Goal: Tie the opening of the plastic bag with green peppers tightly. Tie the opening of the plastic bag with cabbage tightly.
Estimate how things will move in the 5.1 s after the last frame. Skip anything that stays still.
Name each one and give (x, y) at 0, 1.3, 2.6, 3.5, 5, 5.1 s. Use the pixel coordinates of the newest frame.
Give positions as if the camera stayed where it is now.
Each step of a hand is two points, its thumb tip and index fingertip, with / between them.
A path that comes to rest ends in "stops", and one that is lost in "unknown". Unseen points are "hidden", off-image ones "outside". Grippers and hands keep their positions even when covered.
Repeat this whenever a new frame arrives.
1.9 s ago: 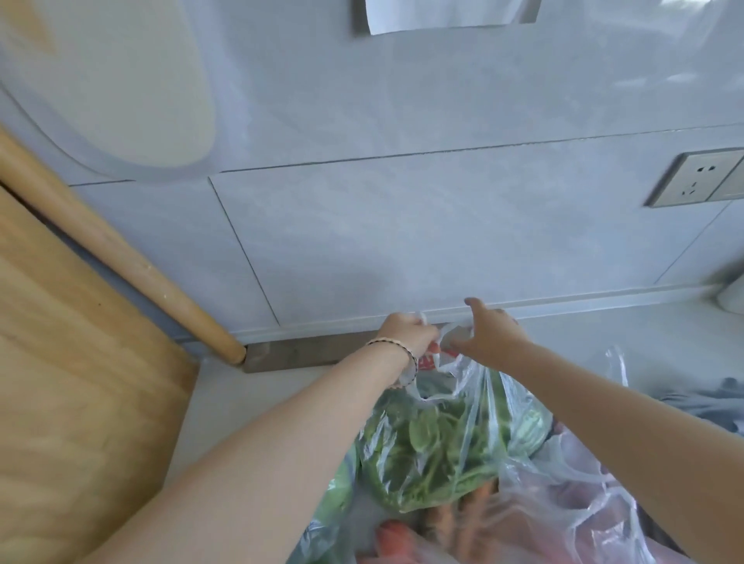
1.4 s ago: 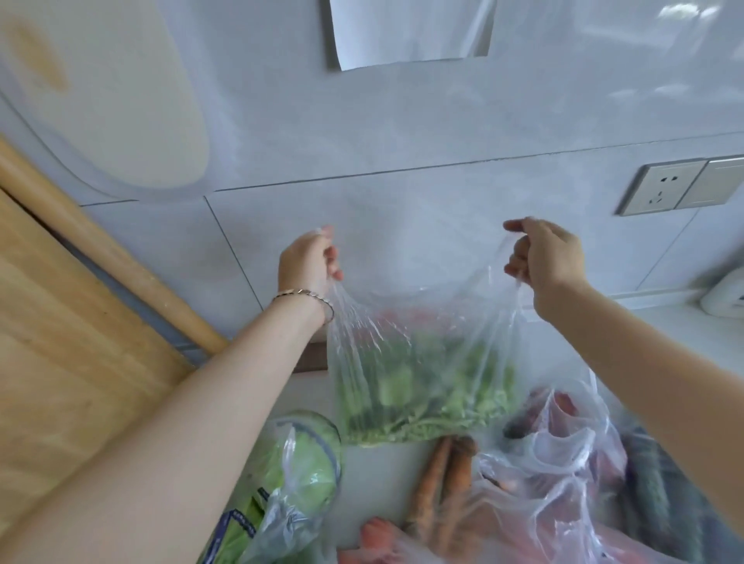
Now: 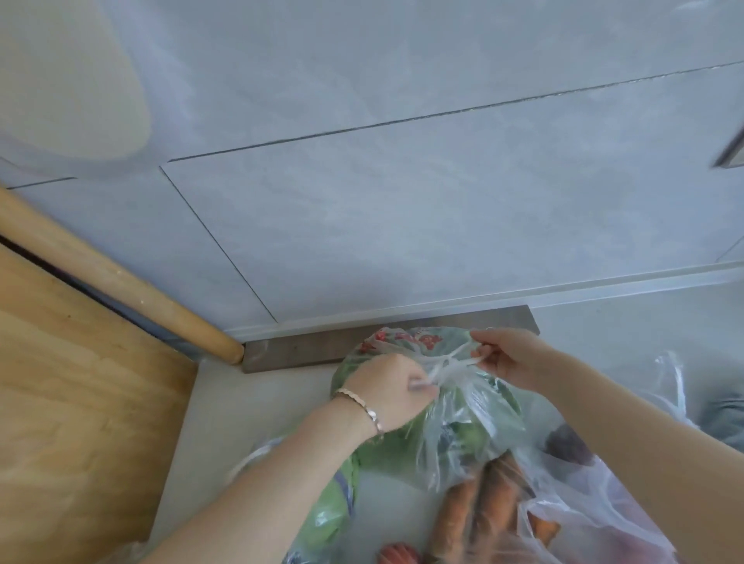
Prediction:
clear bag of green peppers with red print: (432, 413) (438, 407) (436, 412) (436, 402) (443, 388) (443, 388)
clear bag of two cabbages: (316, 506) (316, 506) (316, 506) (316, 506) (246, 524) (253, 506)
left hand: (436, 379)/(417, 403) (424, 357)/(406, 365) (423, 372)/(425, 353) (376, 428)/(372, 435) (35, 529)/(52, 488) (67, 557)/(94, 477)
right hand: (471, 337)/(479, 336) (427, 326)/(462, 336) (452, 357)/(459, 361) (464, 354)/(467, 351) (296, 534)/outside (292, 558)/outside

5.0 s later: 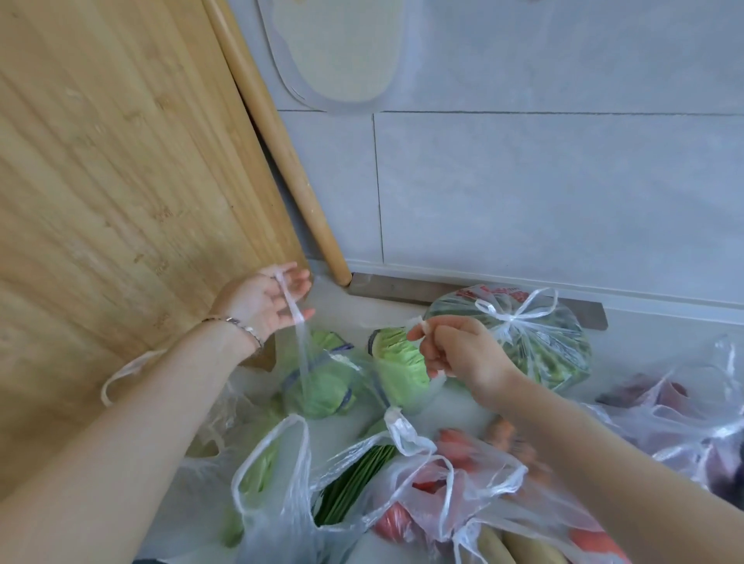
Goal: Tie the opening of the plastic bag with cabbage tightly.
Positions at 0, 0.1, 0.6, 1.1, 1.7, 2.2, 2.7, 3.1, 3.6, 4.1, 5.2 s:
clear bag of two cabbages: (358, 370) (361, 363) (357, 355) (359, 371) (368, 380) (365, 380) (370, 367) (368, 373) (367, 363) (366, 368) (363, 379)
left hand: (288, 291)/(304, 270) (293, 317)/(310, 282) (359, 370)/(372, 321) (335, 352)/(319, 366) (336, 426)/(327, 422) (347, 382)/(349, 400) (353, 352)/(334, 361) (324, 391)/(319, 387) (320, 317)/(328, 316) (353, 364)/(371, 324) (320, 416)/(330, 417)
right hand: (433, 340)/(414, 346) (427, 354)/(400, 337) (339, 371)/(331, 372) (385, 367)/(399, 369) (377, 332)/(375, 338) (372, 335)/(379, 336) (364, 316)/(370, 319) (360, 326)/(371, 336) (381, 312)/(381, 330) (350, 355)/(341, 346) (371, 327)/(379, 335)

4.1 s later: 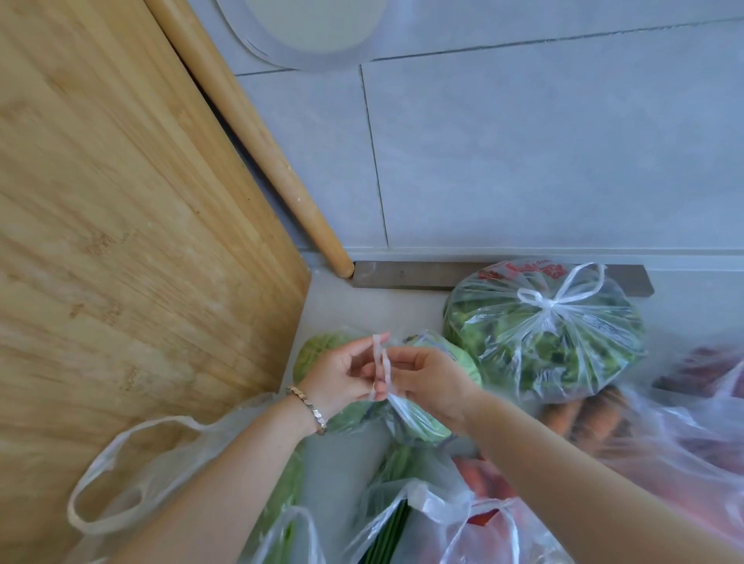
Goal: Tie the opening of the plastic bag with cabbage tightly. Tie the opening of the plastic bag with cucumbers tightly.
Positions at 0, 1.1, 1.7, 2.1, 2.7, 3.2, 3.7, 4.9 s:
clear bag of two cabbages: (389, 381) (385, 387) (397, 395) (386, 391) stops
clear bag of long pale green vegetables: (262, 488) (262, 488) (262, 488) (256, 495) (262, 486) (256, 495) (310, 493) (317, 484)
left hand: (377, 388)/(392, 337) (345, 447)/(357, 448) (327, 391)/(339, 389) outside/(76, 519) (129, 430)/(57, 481) (119, 436)/(128, 475) (226, 492)/(224, 412) (256, 398)/(250, 428)
right hand: (373, 380)/(359, 370) (388, 333)/(400, 341) (410, 355)/(395, 349) (276, 459)/(253, 441) (216, 364)/(223, 380) (272, 457)/(196, 475) (190, 513)/(190, 500) (347, 402)/(373, 413)

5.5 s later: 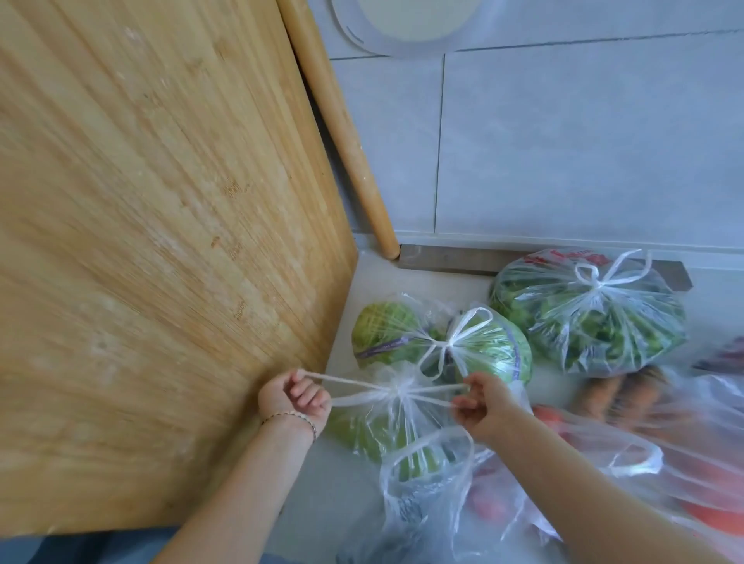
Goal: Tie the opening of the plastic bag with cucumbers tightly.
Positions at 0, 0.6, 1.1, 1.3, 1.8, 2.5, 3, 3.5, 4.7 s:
clear bag of long pale green vegetables: (389, 421) (412, 443) (408, 430) (406, 423) (419, 434) (350, 450) (369, 445) stops
clear bag of dark green cucumbers: (413, 517) (413, 517) (413, 517) (413, 517) (413, 517) (413, 517) (409, 529) (421, 457) (405, 478)
left hand: (304, 375)/(302, 376) (403, 405)/(422, 368) (372, 355)/(366, 385) (377, 369)/(354, 395) (396, 446)/(427, 375) (302, 396)/(298, 409) (409, 408)/(404, 431) (442, 330)/(427, 349) (392, 419)/(389, 437)
right hand: (462, 382)/(481, 388) (382, 399)/(367, 382) (434, 363)/(450, 372) (434, 351)/(452, 359) (458, 350)/(463, 355) (500, 376)/(491, 374) (505, 404)/(533, 436) (545, 354)/(549, 378) (497, 427)/(520, 429)

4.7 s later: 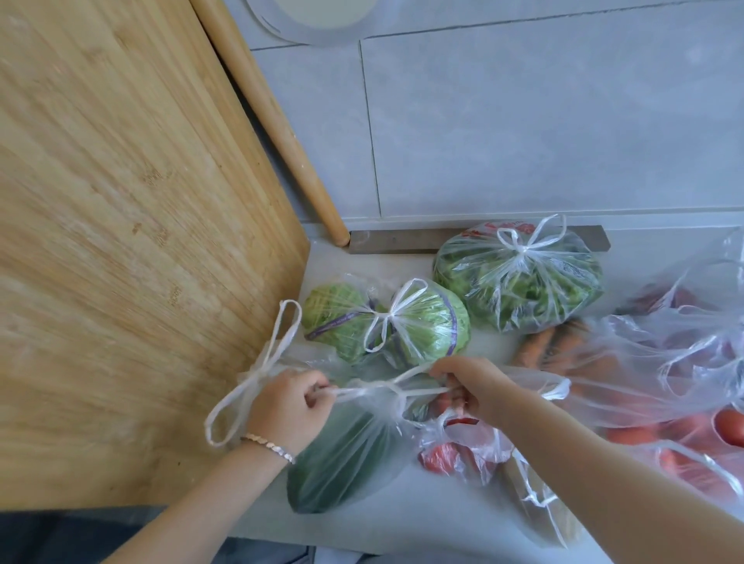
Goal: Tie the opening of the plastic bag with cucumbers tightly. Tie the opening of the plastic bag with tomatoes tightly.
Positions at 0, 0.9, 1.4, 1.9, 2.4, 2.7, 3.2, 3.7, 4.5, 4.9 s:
clear bag of dark green cucumbers: (355, 442) (358, 451) (369, 446) (352, 445) (351, 419) (352, 436) (345, 436) (346, 431) (370, 444) (370, 444)
small clear bag of tomatoes: (465, 440) (465, 440) (465, 440) (465, 440) (465, 440) (465, 440) (465, 440) (465, 440) (465, 440) (480, 421)
left hand: (336, 387)/(332, 402) (348, 457)/(325, 470) (368, 470)/(351, 398) (366, 415)/(351, 416) (331, 384)/(328, 397) (380, 401)/(392, 352) (351, 384)/(345, 412) (337, 388)/(310, 419) (470, 387)/(450, 360) (452, 350)/(440, 359)
right hand: (433, 382)/(450, 380) (410, 376)/(420, 385) (371, 452)/(372, 387) (387, 405)/(401, 397) (419, 361)/(433, 376) (369, 411)/(351, 397) (409, 377)/(430, 383) (409, 357)/(426, 372) (490, 342)/(491, 329) (547, 369)/(568, 393)

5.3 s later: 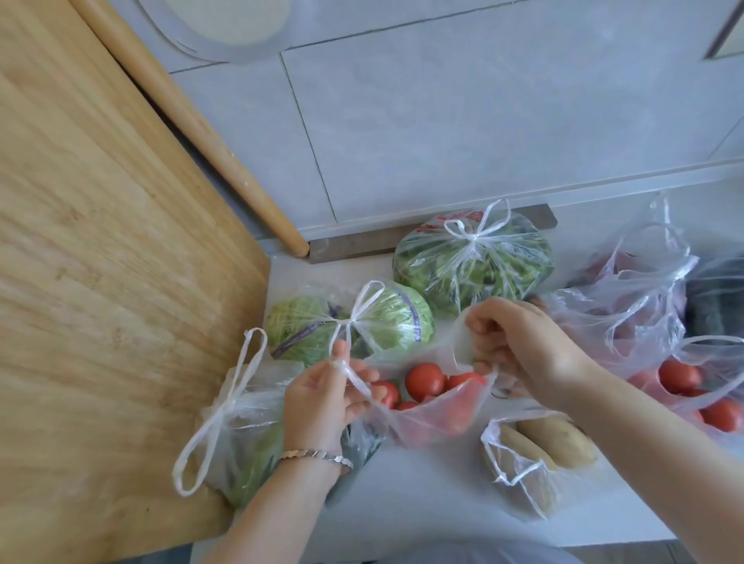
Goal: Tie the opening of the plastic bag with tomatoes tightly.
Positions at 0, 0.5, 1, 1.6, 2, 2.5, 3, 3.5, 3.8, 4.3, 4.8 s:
small clear bag of tomatoes: (428, 398) (424, 455) (418, 442) (423, 441) (417, 433) (416, 445) (420, 440) (414, 449) (414, 450) (424, 420) (439, 403)
left hand: (348, 340)/(365, 372) (435, 441)/(439, 369) (379, 356)/(366, 395) (381, 443)/(365, 453) (378, 373)/(376, 390) (417, 407)/(427, 368) (419, 400)/(394, 430) (410, 465)/(408, 385) (409, 460)/(395, 393) (398, 410)/(384, 427) (420, 412)/(459, 372)
right hand: (464, 314)/(490, 334) (413, 434)/(390, 423) (449, 365)/(466, 370) (455, 389)/(464, 385) (459, 359)/(476, 361) (404, 400)/(391, 395) (442, 385)/(462, 387) (414, 468)/(424, 397) (410, 451)/(413, 388) (441, 353)/(430, 343) (465, 344)/(457, 318)

